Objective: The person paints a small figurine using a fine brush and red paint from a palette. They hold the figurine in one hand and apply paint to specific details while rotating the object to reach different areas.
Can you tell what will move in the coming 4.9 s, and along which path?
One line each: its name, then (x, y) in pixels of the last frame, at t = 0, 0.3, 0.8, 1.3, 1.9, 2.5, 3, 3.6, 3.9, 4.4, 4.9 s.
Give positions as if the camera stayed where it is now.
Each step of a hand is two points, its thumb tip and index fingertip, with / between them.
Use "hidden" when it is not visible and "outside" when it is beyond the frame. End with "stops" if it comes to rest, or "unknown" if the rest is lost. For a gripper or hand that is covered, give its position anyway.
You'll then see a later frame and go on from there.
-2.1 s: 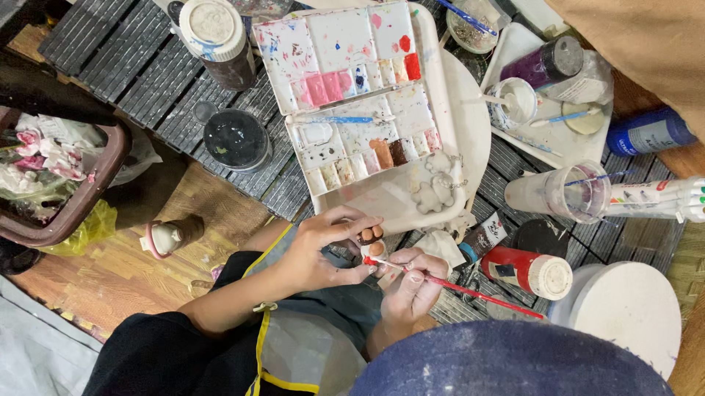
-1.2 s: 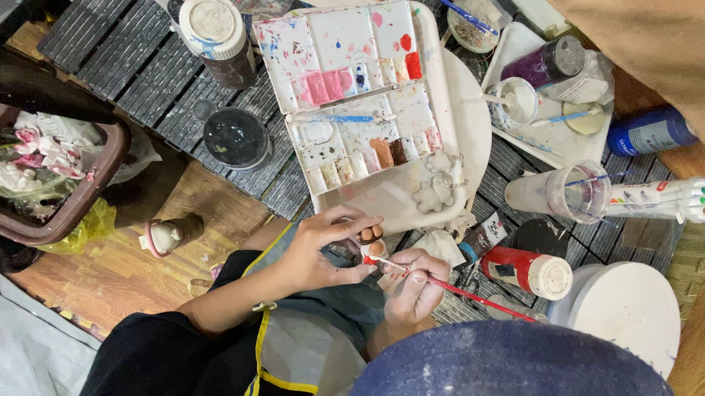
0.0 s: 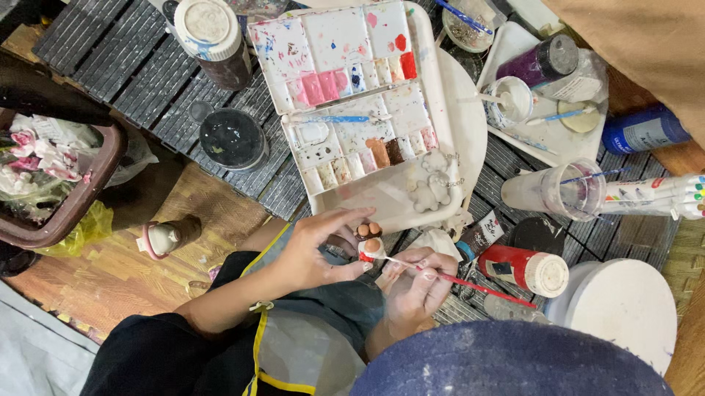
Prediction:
small painted figurine: (370, 243) (366, 234) (379, 235) (381, 245) (368, 256) (361, 255) (363, 247) (367, 249) stops
fine red paintbrush: (460, 282) (436, 287) (388, 314) (447, 288) (447, 218) (430, 181) (444, 224) (465, 288) stops
left hand: (360, 269)/(369, 213) (357, 255)/(370, 220) (370, 257)/(379, 216) (373, 262)/(379, 231) (355, 266)/(372, 238) (353, 264)/(369, 239) (353, 253)/(366, 228) (360, 260)/(369, 233) stops
right hand: (433, 267)/(425, 260) (424, 280)/(429, 269) (371, 260)/(396, 266) (428, 267)/(444, 270) (420, 204)/(410, 194) (389, 173)/(389, 171) (433, 218)/(438, 209) (430, 276)/(423, 262) (429, 274)/(420, 261) stops

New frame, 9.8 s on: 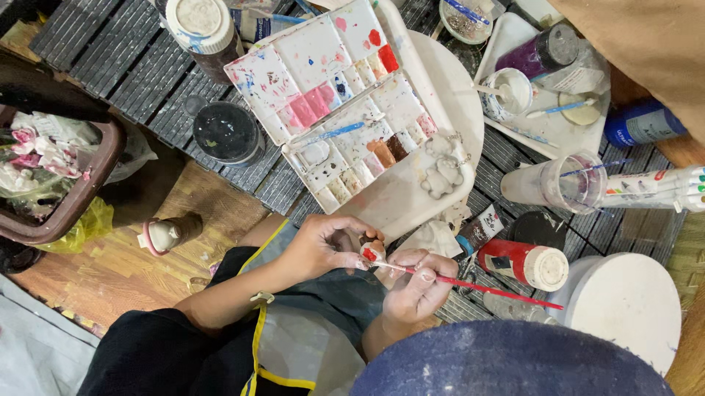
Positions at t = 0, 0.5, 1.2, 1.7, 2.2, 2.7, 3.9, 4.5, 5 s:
small painted figurine: (372, 251) (372, 252) (376, 246) (376, 246) (377, 247) (378, 244) (322, 225) (349, 220) (401, 216)
fine red paintbrush: (467, 285) (448, 292) (417, 301) (421, 297) (423, 295) (406, 299) (465, 281) (470, 238) (479, 299)
left hand: (366, 265)/(373, 238) (369, 266)/(373, 238) (367, 264)/(367, 232) (374, 268)/(364, 234) (375, 270)/(364, 233) (377, 267)/(364, 232) (333, 237)/(313, 212) (349, 229)/(348, 213) (391, 220)/(408, 210)
right hand: (428, 271)/(422, 263) (420, 279)/(419, 267) (412, 298)/(416, 292) (416, 293)/(422, 284) (415, 285)/(418, 280) (400, 290)/(399, 287) (438, 239)/(439, 234) (444, 218)/(442, 214) (468, 266)/(467, 256)

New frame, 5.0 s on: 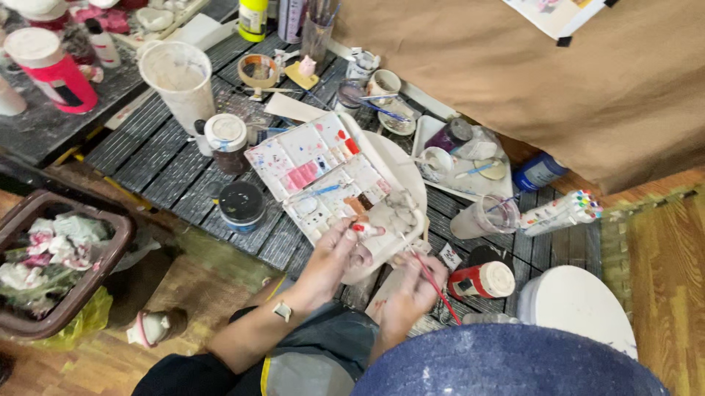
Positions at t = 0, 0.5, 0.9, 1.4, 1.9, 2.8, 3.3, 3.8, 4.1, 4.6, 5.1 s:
small painted figurine: (361, 229) (374, 240) (373, 247) (380, 254) stops
fine red paintbrush: (435, 285) (430, 292) (436, 306) (453, 304) (455, 306) (456, 304) (455, 304) (454, 305) (453, 307) (449, 304) (438, 302)
left hand: (354, 232)/(366, 224) (372, 258)/(370, 231) (374, 263)/(360, 240) (379, 271)/(366, 244) stops
right hand: (420, 259)/(419, 253) (424, 286)/(426, 274) (432, 301)/(431, 293) (443, 294)/(431, 285) (436, 292)/(428, 283) stops

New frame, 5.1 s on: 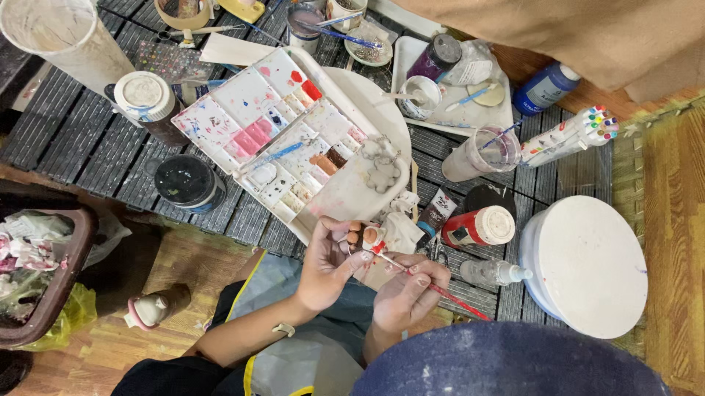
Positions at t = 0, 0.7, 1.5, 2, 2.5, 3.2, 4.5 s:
small painted figurine: (367, 236) (367, 236) (364, 235) (364, 236) (364, 236) (364, 236) (246, 196)
fine red paintbrush: (432, 286) (437, 286) (423, 287) (420, 287) (423, 286) (432, 286) (373, 186)
left hand: (366, 255)/(350, 231) (366, 255)/(351, 231) (362, 254)/(343, 232) (363, 255)/(343, 232) (363, 253)/(342, 231) (365, 253)/(346, 231) (258, 214)/(232, 170)
right hand: (426, 276)/(419, 267) (426, 274)/(418, 266) (418, 279)/(412, 266) (415, 280)/(410, 266) (421, 280)/(414, 267) (426, 276)/(418, 266) (341, 187)/(341, 187)

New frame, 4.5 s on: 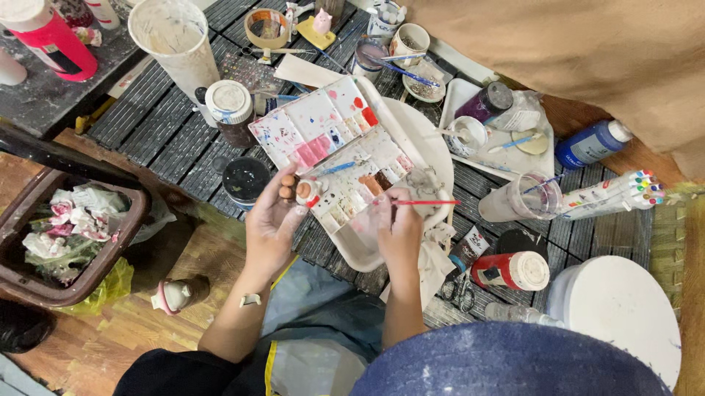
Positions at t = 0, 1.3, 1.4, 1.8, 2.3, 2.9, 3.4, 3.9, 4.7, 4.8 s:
small painted figurine: (302, 191) (371, 234) (371, 235) stops
fine red paintbrush: (414, 202) (421, 289) (421, 288) (422, 287) (424, 285) (427, 286) (428, 287) (429, 286) (435, 287) (435, 287)
left hand: (308, 210)/(294, 167) (378, 252)/(361, 228) (378, 252)/(361, 229) (379, 253)/(361, 230) (380, 255)/(362, 231) stops
right hand: (384, 199)/(384, 199) (412, 276)/(418, 274) (411, 276)/(416, 272) (411, 274)/(415, 269) (414, 271)/(417, 267) (415, 271)/(419, 266) (417, 272)/(417, 270) (417, 270)/(420, 264) stops

